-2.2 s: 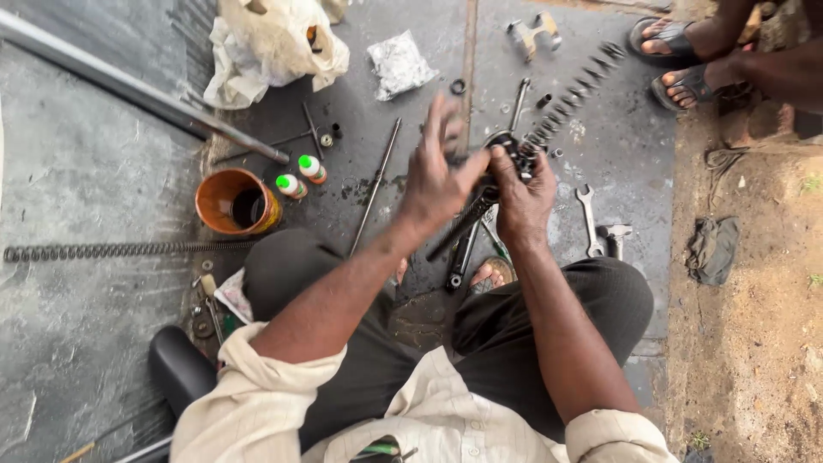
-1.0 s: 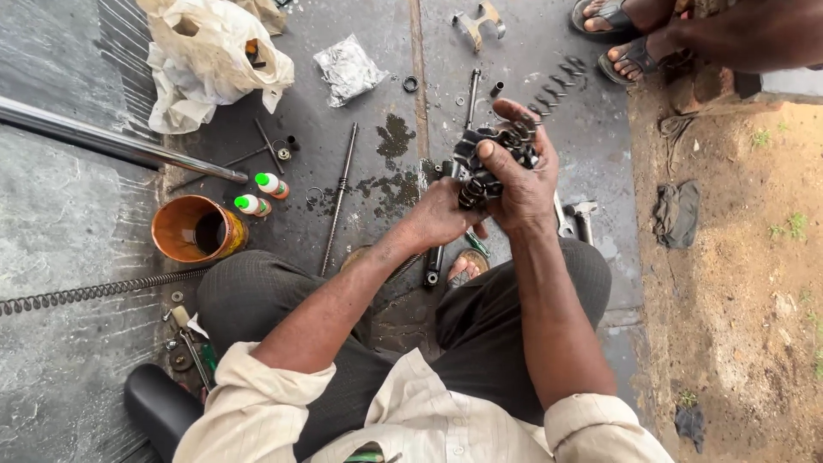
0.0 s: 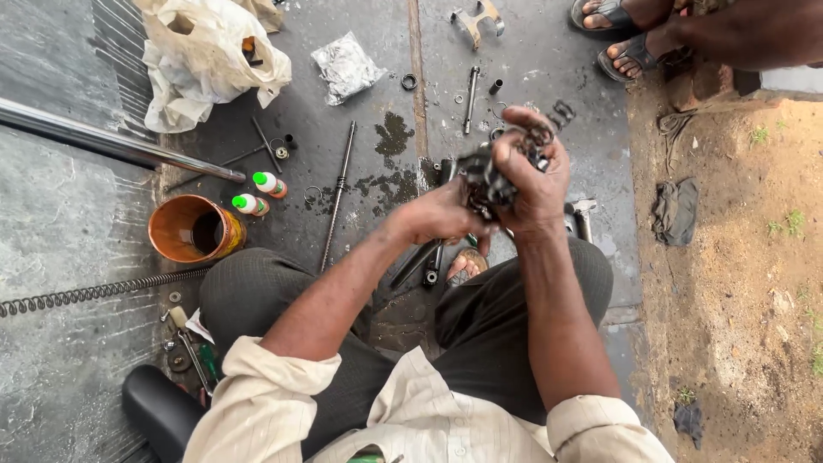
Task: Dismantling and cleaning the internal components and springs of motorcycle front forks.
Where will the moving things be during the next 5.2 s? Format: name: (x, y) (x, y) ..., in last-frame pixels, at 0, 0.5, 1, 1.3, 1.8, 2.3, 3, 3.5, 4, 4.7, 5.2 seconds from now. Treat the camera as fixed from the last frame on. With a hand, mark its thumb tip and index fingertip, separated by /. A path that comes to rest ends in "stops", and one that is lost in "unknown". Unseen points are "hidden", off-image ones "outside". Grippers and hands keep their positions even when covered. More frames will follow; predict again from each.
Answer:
long steel fork spring: (478, 199) (485, 184) (481, 187) (458, 238) (482, 192) (481, 191) (474, 215) (469, 176) (472, 174) (431, 192) (461, 197)
dark striped rag: (489, 174) (497, 149) (495, 158) (498, 202) (493, 163) (494, 156) (513, 192) (535, 185) (487, 171) (495, 175) (455, 210)
left hand: (486, 228)/(493, 223) (497, 188)/(493, 181) (496, 183)/(493, 172) (500, 246)/(503, 238) (504, 200)/(508, 190) (490, 191)/(494, 181) (509, 225)/(509, 222) (494, 180)/(483, 155) (495, 185)/(488, 165) (483, 162)/(473, 155) (504, 168)/(488, 158)
right hand: (510, 142)/(524, 108) (503, 138)/(544, 108) (496, 139)/(535, 111) (516, 176)/(517, 121) (493, 151)/(545, 103) (503, 145)/(534, 118) (568, 138)/(542, 129) (578, 138)/(548, 135) (522, 144)/(522, 123) (499, 156)/(519, 130) (499, 155)/(510, 117)

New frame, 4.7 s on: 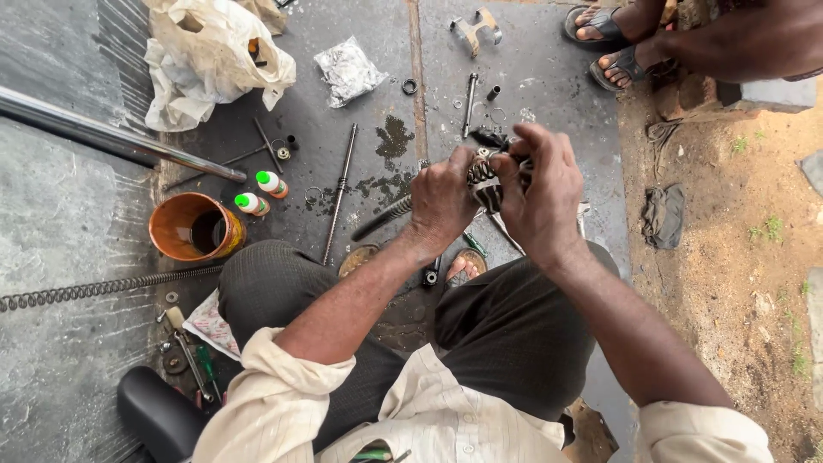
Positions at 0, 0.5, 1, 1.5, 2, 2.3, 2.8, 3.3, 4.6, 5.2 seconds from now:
long steel fork spring: (431, 195) (460, 200) (445, 222) (469, 175) (472, 187) (467, 191) (468, 186) (462, 146) (556, 138) (562, 124)
dark striped rag: (494, 177) (457, 212) (472, 180) (527, 159) (495, 159) (501, 141) (503, 112) (482, 112) (490, 140) (498, 147)
left hand: (480, 166)/(470, 159) (501, 171)/(485, 162) (484, 212)/(490, 193) (502, 183)/(496, 137) (488, 203)/(502, 146) (485, 171)/(496, 144) (481, 157)/(485, 141) (478, 132)/(482, 128) (423, 114)/(430, 103) (456, 172)/(453, 163)
right hand: (498, 159)/(517, 134) (500, 156)/(509, 121) (505, 155)/(514, 106) (544, 145)/(541, 134) (513, 154)/(508, 136) (523, 119)/(521, 102) (534, 94)/(513, 84) (522, 114)/(458, 110) (526, 122)/(522, 139) (525, 120)/(523, 133)

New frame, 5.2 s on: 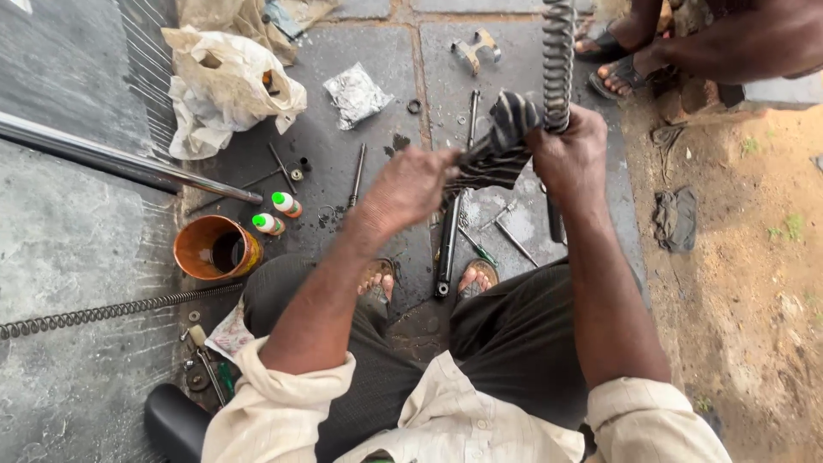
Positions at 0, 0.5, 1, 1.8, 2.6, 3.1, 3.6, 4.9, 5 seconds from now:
long steel fork spring: (556, 122) (572, 114) (482, 149) (401, 187) (393, 168) (391, 153) (381, 157) (337, 160) (342, 182)
dark striped rag: (496, 148) (437, 176) (389, 141) (346, 114) (320, 97) (305, 82) (292, 78) (278, 101) (283, 110)
left hand: (458, 174)/(455, 166) (347, 88)/(390, 120) (356, 90)/(399, 99) (319, 77)/(344, 69) (310, 97)/(333, 77) (312, 70)/(332, 74) (289, 71)/(307, 53) (297, 40)/(349, 20) (277, 55)/(329, 31)
right hand: (520, 120)/(519, 132) (527, 104)/(532, 111) (461, 160)/(473, 150) (441, 239)/(440, 241) (449, 237)/(452, 250) (441, 235)/(455, 224) (447, 232)/(446, 226) (418, 242)/(426, 261) (419, 256)/(415, 294)

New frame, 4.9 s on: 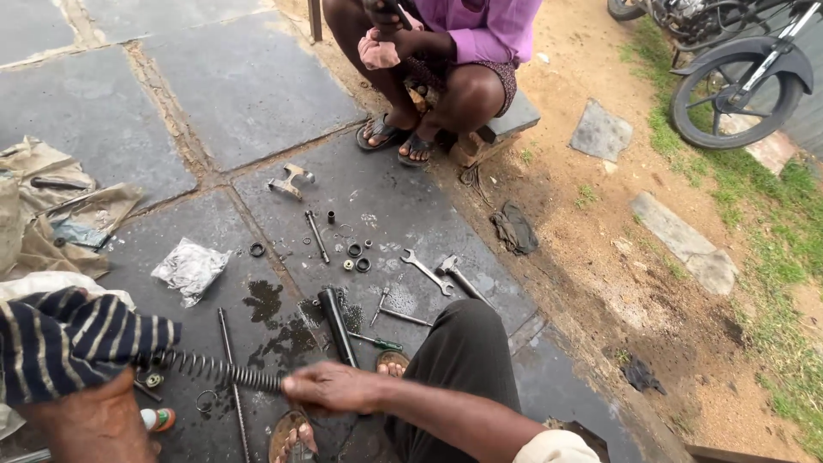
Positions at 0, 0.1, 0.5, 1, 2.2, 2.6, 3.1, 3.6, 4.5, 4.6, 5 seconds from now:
long steel fork spring: (167, 358) (180, 375) (184, 351) (204, 344) (191, 359) (202, 364) (210, 351) (200, 350) (200, 347) (197, 339) (212, 346)
dark striped rag: (71, 341) (83, 345) (70, 329) (115, 306) (94, 335) (116, 329) (141, 314) (125, 322) (134, 319) (116, 324) (176, 309)
left hand: (72, 277)/(121, 239) (54, 300)/(105, 255) (100, 322)/(141, 280) (77, 296)/(107, 282) (59, 306)/(82, 283) (86, 304)/(107, 289) (103, 301)/(111, 292) (109, 300)/(130, 292) (110, 302)/(104, 293) (109, 301)/(102, 296) (153, 291)/(155, 284)
right hand: (293, 381)/(314, 393) (296, 395)/(313, 433) (312, 360)/(330, 376) (317, 372)/(322, 375) (309, 405)/(309, 400) (311, 399)/(311, 422) (314, 380)/(310, 405) (308, 401)/(311, 412) (309, 386)/(309, 399) (311, 377)/(312, 377) (308, 390)/(306, 391)

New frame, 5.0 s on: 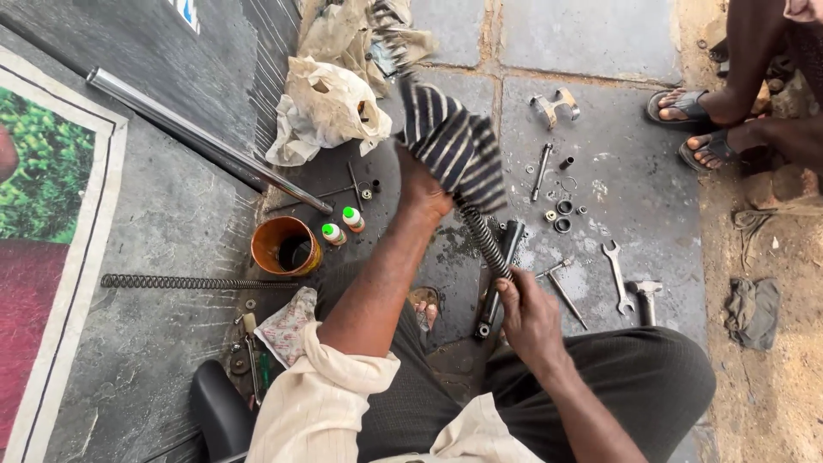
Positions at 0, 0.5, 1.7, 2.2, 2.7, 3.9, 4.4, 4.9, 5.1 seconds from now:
long steel fork spring: (457, 193) (478, 187) (597, 207) (509, 168) (398, 120) (229, 202) (229, 184) (226, 223) (226, 223)
dark striped rag: (453, 144) (473, 171) (573, 229) (633, 294) (525, 285) hidden hidden (448, 287) (534, 198)
left hand: (450, 119)/(453, 114) (487, 155)/(500, 153) (555, 280)/(551, 265) (613, 291)/(601, 292) (585, 316)/(580, 306) unknown
right hand: (497, 283)/(489, 282) (511, 271)/(492, 287) unknown

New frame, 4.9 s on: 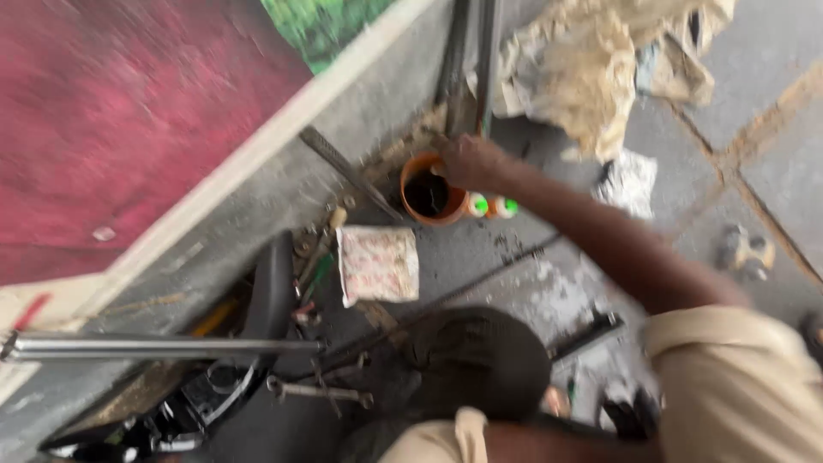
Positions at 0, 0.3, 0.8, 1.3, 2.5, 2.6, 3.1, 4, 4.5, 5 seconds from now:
dark striped rag: (630, 414) (764, 399) (710, 459) outside outside outside outside outside outside outside
long thin steel damper rod: (482, 277) (482, 277) (482, 277) (482, 277) (505, 263) (498, 264) (488, 263) (551, 230) (531, 231) (514, 232)
short rebound spring: (535, 281) (535, 281) (535, 281) (535, 281) hidden hidden (500, 258) (578, 231) (576, 233) (719, 300)
left hand: outside (797, 457)/(788, 443) outside (610, 329)/(638, 329) (497, 271)/(492, 256) (493, 275)/(488, 260) (506, 262)/(503, 258) (595, 238)/(581, 237) (593, 238)/(584, 229) (736, 318)/(734, 299)
right hand: (435, 167)/(437, 143) (633, 279)/(626, 221) outside outside outside outside outside outside outside outside/(810, 454)

